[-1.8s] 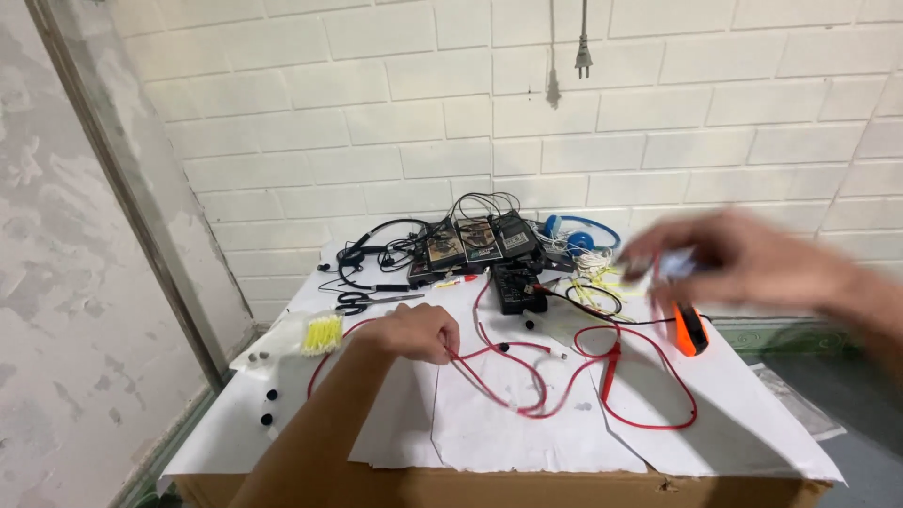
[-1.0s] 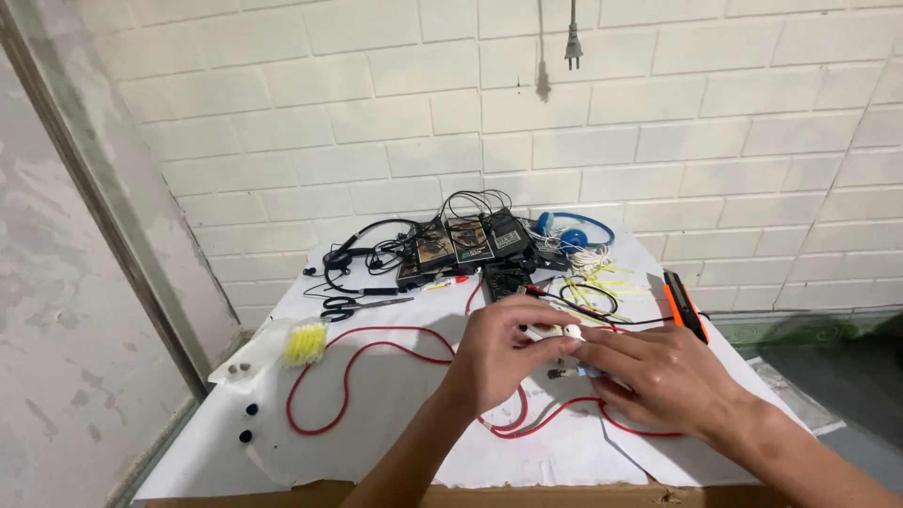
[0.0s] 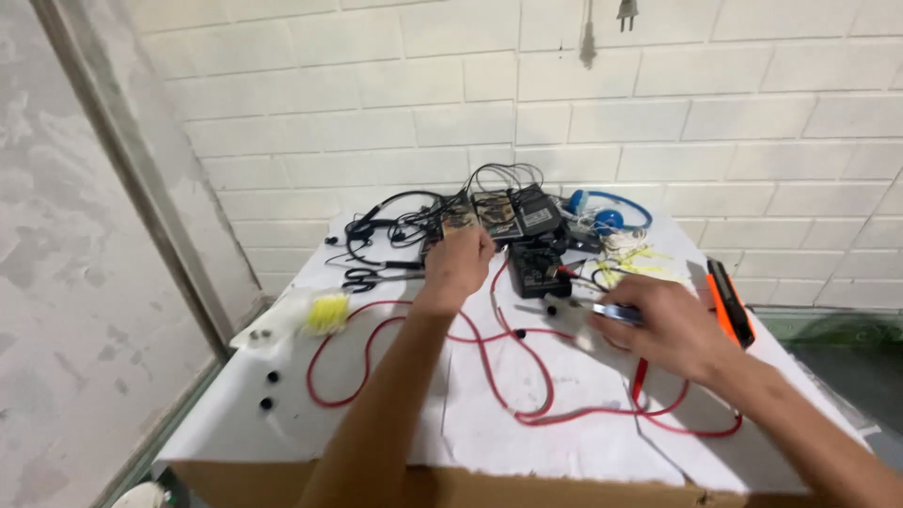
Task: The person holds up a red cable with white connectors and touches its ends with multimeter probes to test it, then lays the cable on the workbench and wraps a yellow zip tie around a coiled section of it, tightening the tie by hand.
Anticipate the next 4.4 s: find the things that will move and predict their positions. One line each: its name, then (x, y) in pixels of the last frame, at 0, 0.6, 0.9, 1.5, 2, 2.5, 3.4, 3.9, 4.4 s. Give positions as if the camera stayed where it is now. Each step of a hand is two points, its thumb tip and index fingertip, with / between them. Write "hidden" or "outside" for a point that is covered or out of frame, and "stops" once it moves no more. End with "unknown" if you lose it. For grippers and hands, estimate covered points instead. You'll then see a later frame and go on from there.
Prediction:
red cable with white earbuds: (483, 353) (487, 350) (485, 353) (497, 351) (493, 360) (488, 372) (480, 356) (480, 354) (494, 363)
light blue pen-shaped tool: (610, 310) (579, 251) (590, 278) (646, 224) (638, 249) (642, 234) (623, 236) (629, 264) (633, 286)
left hand: (485, 239)/(479, 261) (513, 228)/(515, 231) (507, 238)/(506, 218) (550, 253)/(526, 190) (565, 252)/(570, 244) (576, 266)/(582, 251) (542, 235)/(544, 219) (646, 260)/(657, 263) (648, 343)/(643, 346)
right hand: (598, 330)/(600, 314) (560, 257)/(559, 278) (568, 286)/(552, 281) (611, 225)/(602, 219) (577, 269)/(573, 242) (585, 250)/(591, 247) (586, 258)/(585, 245) (686, 288)/(682, 284) (604, 307)/(600, 311)

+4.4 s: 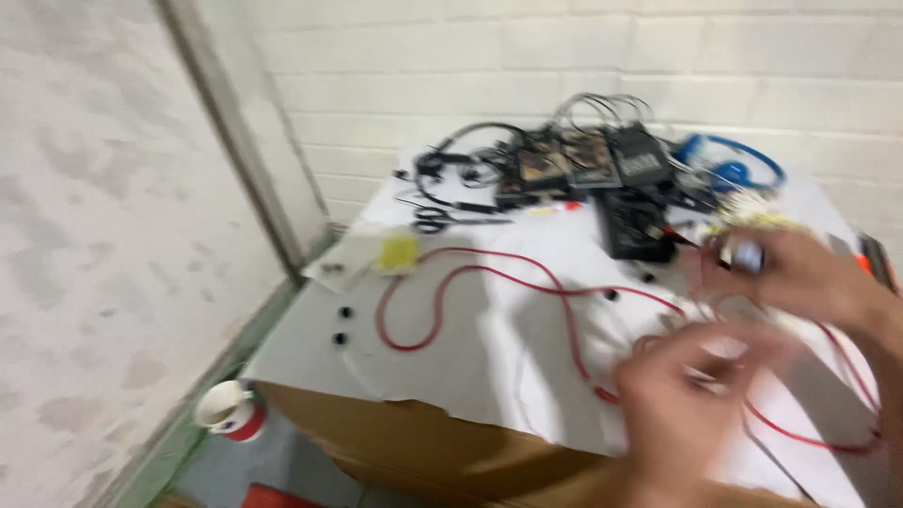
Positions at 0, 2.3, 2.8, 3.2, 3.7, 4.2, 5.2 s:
red cable with white earbuds: (571, 332) hidden hidden (561, 273) (560, 318) stops
light blue pen-shaped tool: (745, 255) hidden hidden hidden (680, 190) (710, 200) (693, 216)
right hand: (701, 276)/(693, 279) (899, 383)/(837, 354) unknown

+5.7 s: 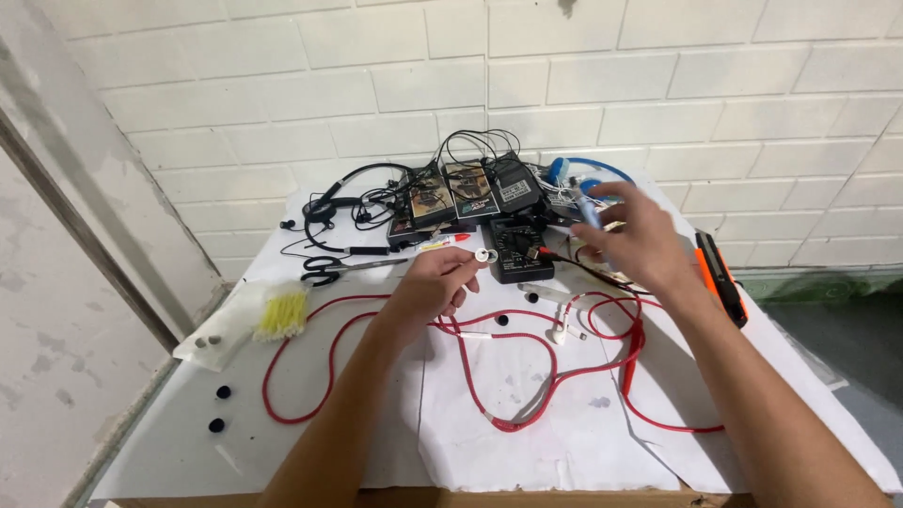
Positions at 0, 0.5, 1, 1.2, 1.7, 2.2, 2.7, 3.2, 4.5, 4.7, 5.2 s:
light blue pen-shaped tool: (588, 213) hidden hidden hidden hidden hidden (649, 280) (649, 280) hidden hidden hidden
clear slim spray tube: (547, 294) (547, 294) (559, 241) (566, 261) (564, 247) (560, 242) (544, 266) (534, 277) (548, 267) (552, 277) (552, 291)
left hand: (481, 264)/(487, 265) (482, 266)/(487, 267) (491, 277)/(496, 276) (501, 281)/(505, 277) (500, 286)/(504, 282) (501, 287)/(507, 286) (501, 293)/(508, 296) (504, 302)/(515, 305) (505, 306)/(515, 311) (507, 306)/(517, 305) (510, 307)/(519, 300)
right hand: (578, 233)/(591, 204) (593, 252)/(593, 236) (568, 241)/(540, 238) (567, 246)/(520, 236) (571, 221)/(533, 229) (569, 216)/(528, 237) (543, 265)/(520, 255) (531, 275)/(512, 277) (548, 278)/(543, 267) (550, 282)/(547, 274) (552, 293)/(543, 284)

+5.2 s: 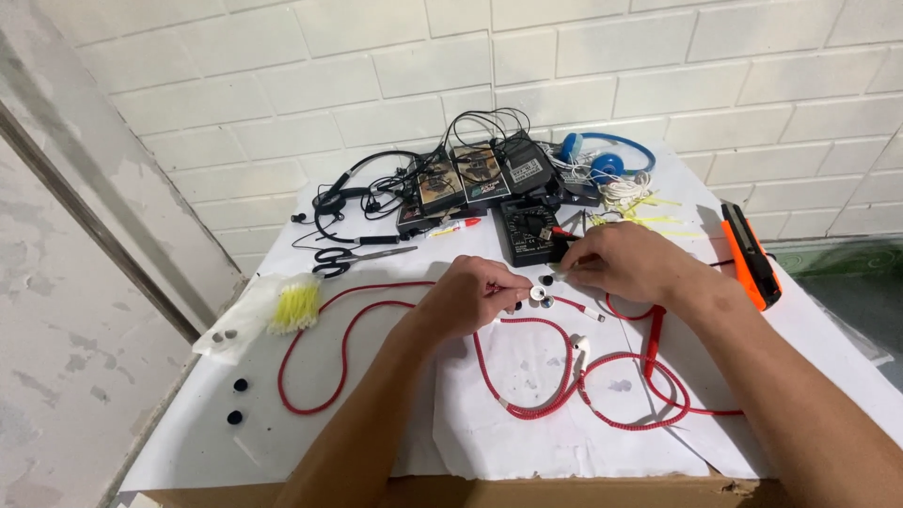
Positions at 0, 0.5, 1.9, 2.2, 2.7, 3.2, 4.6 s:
red cable with white earbuds: (480, 356) (482, 362) (458, 316) (501, 369) (473, 372) (473, 364) (477, 365)
clear slim spray tube: (567, 274) hidden hidden hidden (563, 292) stops
clear bag of yellow swabs: (296, 303) (296, 303) (273, 215) (356, 252) (485, 243) (471, 248) (490, 243)
left hand: (523, 293)/(533, 285) (524, 291)/(528, 300) (535, 296)/(548, 289) (527, 305)/(528, 308) (525, 309)/(526, 308) (524, 299)/(536, 294) (525, 281)/(531, 279)
right hand: (567, 276)/(558, 267) (562, 249)/(566, 239) (277, 189)/(288, 179) (356, 213)/(365, 203) (483, 220)/(474, 215) (481, 249)/(473, 226) (496, 152)/(490, 153)

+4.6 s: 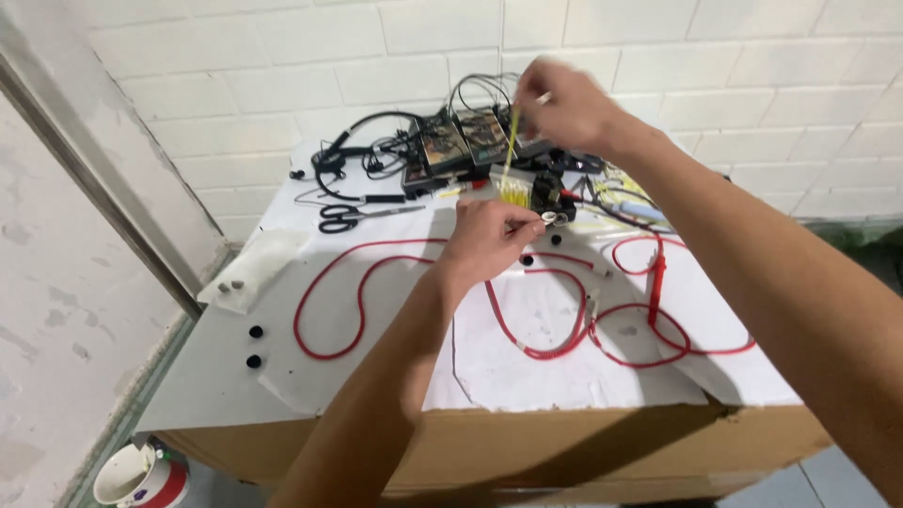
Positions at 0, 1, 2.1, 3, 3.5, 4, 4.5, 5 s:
clear bag of yellow swabs: (514, 192) (459, 200) (459, 211) stops
single yellow swab: (511, 144) (497, 187) (594, 184) (579, 200) stops
left hand: (544, 229)/(548, 228) (569, 271)/(578, 267) (555, 227)/(557, 221) (551, 232)/(556, 223) (550, 233)/(556, 231) (549, 233)/(554, 225) (552, 241)/(554, 232) (554, 243)/(557, 232)
right hand: (526, 101)/(519, 103) (487, 179)/(482, 181) (610, 162)/(612, 154) (581, 199)/(570, 192) (578, 203)/(566, 196) (579, 194)/(566, 186) (565, 205)/(552, 198) (573, 197)/(562, 181)

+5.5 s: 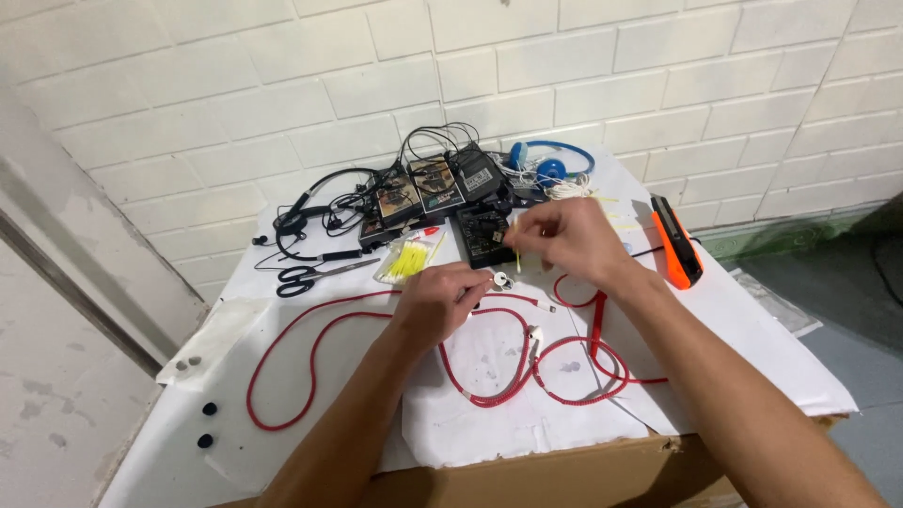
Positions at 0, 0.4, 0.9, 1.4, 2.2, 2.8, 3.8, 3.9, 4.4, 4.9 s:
red cable with white earbuds: (446, 364) (448, 365) (448, 367) (450, 369) (455, 382) (456, 382) (448, 365) stops
single yellow swab: (515, 246) (512, 259) (513, 264) (520, 259) (529, 262) (532, 252) (504, 240) stops
left hand: (486, 287)/(494, 274) (487, 284)/(489, 281) (485, 290)/(480, 299) (496, 285)/(491, 283) (506, 289)/(510, 283) (508, 285)/(508, 281) (489, 269)/(491, 266) (489, 269)/(491, 267) (483, 267)/(484, 264) (482, 267)/(484, 264)
right hand: (510, 242)/(508, 234) (510, 264)/(506, 256) (514, 264)/(514, 266) (520, 256)/(522, 256) (527, 260)/(529, 263) (530, 254)/(534, 253) (502, 241)/(494, 237) (503, 242)/(496, 238) (513, 238)/(511, 234) (511, 240)/(505, 237)

